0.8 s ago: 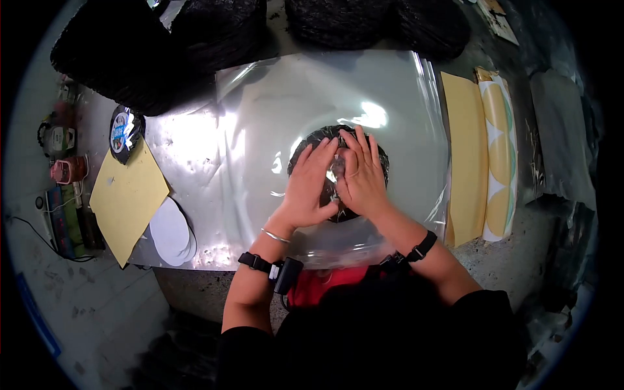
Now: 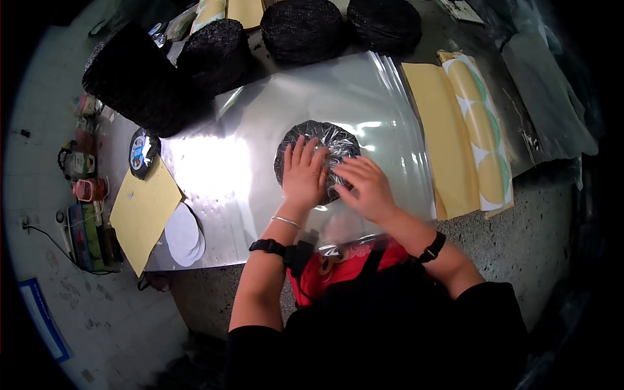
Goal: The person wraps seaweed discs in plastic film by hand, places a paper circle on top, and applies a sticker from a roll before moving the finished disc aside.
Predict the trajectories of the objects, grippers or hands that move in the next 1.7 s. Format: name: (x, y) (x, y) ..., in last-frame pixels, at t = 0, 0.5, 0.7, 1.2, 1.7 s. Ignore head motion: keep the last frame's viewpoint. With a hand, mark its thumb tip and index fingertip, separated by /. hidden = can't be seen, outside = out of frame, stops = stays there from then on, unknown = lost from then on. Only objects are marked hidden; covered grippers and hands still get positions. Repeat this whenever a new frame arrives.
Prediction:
yellow sticker backing sheet: (478, 132) (474, 130) (443, 139) stops
round green sticker: hidden (516, 177) (516, 177) (508, 170) (305, 138)
right hand: (337, 189)/(338, 170) (483, 190)/(498, 183) (461, 204)/(460, 195) (501, 179)/(499, 183) (326, 184)/(328, 149)

